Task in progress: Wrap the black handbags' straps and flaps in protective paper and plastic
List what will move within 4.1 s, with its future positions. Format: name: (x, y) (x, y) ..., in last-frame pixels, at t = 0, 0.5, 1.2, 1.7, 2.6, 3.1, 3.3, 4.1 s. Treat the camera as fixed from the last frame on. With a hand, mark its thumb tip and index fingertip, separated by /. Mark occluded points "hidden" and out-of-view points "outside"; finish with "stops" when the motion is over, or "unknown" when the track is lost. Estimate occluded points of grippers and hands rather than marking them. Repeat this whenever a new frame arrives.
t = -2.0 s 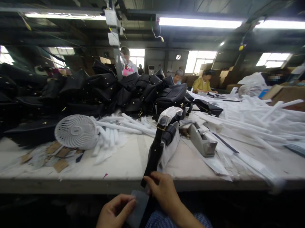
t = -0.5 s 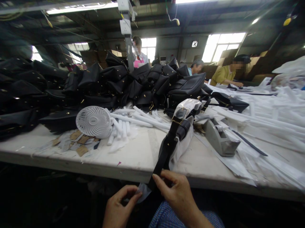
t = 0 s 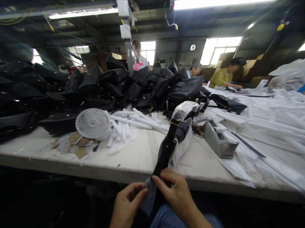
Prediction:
clear plastic sleeve: (148, 198) (155, 198) (159, 168) (156, 172) (160, 161) (162, 160) (163, 158) (155, 177)
left hand: (147, 189)/(147, 188) (155, 182)/(153, 179) (162, 148)/(160, 147) (161, 152)/(161, 154) (160, 155)/(161, 153) (161, 162)/(166, 157) (161, 164)/(167, 156) (143, 180)/(147, 174)
right hand: (154, 176)/(159, 188) (161, 174)/(160, 177) (164, 161)/(160, 158) (162, 157)/(158, 158) (163, 149)/(163, 161) (166, 149)/(164, 161) (166, 152)/(162, 162) (167, 152)/(165, 165)

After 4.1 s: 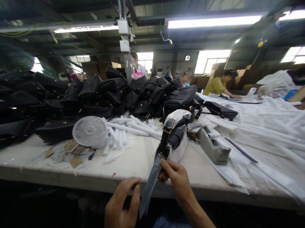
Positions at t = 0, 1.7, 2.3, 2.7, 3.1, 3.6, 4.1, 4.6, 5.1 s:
black handbag wrapped in white paper: (174, 138) hidden hidden (174, 146) (175, 137) (173, 136) (176, 138) (177, 139) (177, 140)
clear plastic sleeve: (150, 185) hidden hidden (155, 166) (155, 166) (151, 169) (156, 167) (157, 165) (152, 175)
piece of clear tape: hidden hidden (228, 154) (208, 163) (160, 161) (157, 159) hidden hidden hidden
right hand: (161, 159)/(160, 173) (223, 138)/(224, 141) (230, 152)/(230, 155) (210, 163)/(209, 165) (160, 161)/(159, 168) (157, 157)/(159, 166) (162, 165)/(162, 165) stops

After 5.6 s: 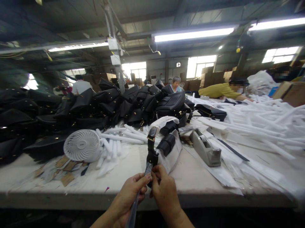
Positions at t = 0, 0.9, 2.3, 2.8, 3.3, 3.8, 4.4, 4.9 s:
black handbag wrapped in white paper: (165, 144) (164, 141) (164, 135) (164, 138) (163, 139) (161, 151) (165, 154) (163, 153)
clear plastic sleeve: (139, 193) (139, 205) (139, 204) (139, 204) (138, 206) (144, 184) hidden hidden
left hand: (153, 174)/(150, 178) (151, 177)/(147, 180) (149, 176)/(148, 179) (150, 176)/(146, 180) (149, 177)/(147, 181) (148, 175)/(151, 181) (160, 167)/(145, 152) unknown
right hand: (152, 172)/(150, 174) (140, 173)/(132, 177) (137, 168)/(136, 173) (142, 170)/(143, 166) (145, 171)/(147, 175) (169, 189)/(167, 192) (174, 170)/(175, 157) (179, 169)/(181, 157)

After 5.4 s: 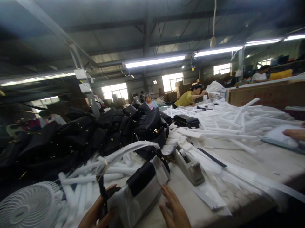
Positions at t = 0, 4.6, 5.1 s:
black handbag wrapped in white paper: (138, 189) (130, 180) (130, 180)
coiled black strap in white wrap: hidden (87, 143) (99, 159)
left hand: (113, 212)/(115, 190) (89, 144)/(85, 143) unknown

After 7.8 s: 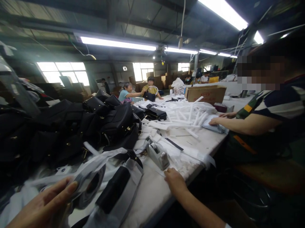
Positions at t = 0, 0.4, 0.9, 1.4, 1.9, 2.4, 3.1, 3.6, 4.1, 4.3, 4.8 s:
black handbag wrapped in white paper: (115, 193) (112, 197) (110, 202) (103, 208) (102, 206) (106, 203) (101, 204) (99, 209) (98, 211) (102, 208) (102, 210)
coiled black strap in white wrap: (89, 185) (89, 186) (85, 189) (83, 190) (87, 189) (81, 195) (81, 190) (81, 194) (81, 193) (90, 189) (88, 191)
short brownish tape strip: hidden (161, 172) (153, 167) (99, 189) (94, 195) (89, 202) (68, 181) (63, 186) (61, 189) (71, 187) hidden
left hand: (80, 178)/(83, 172) (80, 181)/(85, 178) (80, 180)/(86, 185) (78, 186)/(81, 192) (81, 184)/(88, 190) (81, 191)/(82, 192) (79, 189)/(89, 180) (77, 189)/(90, 177) (79, 190)/(87, 182) (85, 191)/(87, 185) (83, 194)/(83, 194)
right hand: (168, 178)/(164, 178) (166, 174)/(166, 176) (159, 169)/(157, 172) (99, 189)/(100, 199) (86, 191)/(86, 195) (89, 189)/(81, 191) (83, 189)/(80, 197) (84, 187)/(83, 186) (85, 200)/(85, 181) (90, 192)/(92, 181) (90, 184)/(91, 185)

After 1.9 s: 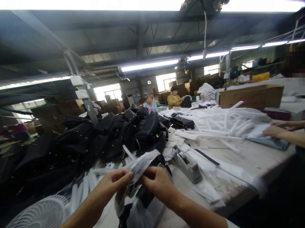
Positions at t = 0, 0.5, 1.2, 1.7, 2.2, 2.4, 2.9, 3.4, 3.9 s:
short brownish tape strip: (141, 182) (139, 185) (127, 167) (125, 169) (124, 170) (127, 172) hidden hidden hidden
left hand: (134, 171)/(136, 178) (134, 175)/(133, 178) (134, 172)/(137, 170) (134, 172)/(138, 168) (135, 173)/(136, 171) (138, 175)/(136, 173) (136, 177)/(134, 179) (134, 179)/(132, 181) (135, 180)/(134, 178)
right hand: (137, 177)/(135, 181) (139, 175)/(134, 176) (136, 174)/(133, 181) (137, 173)/(134, 173) (139, 180)/(135, 170) (139, 178)/(138, 172) (139, 173)/(137, 174) (135, 180)/(134, 177) (136, 175)/(135, 171)

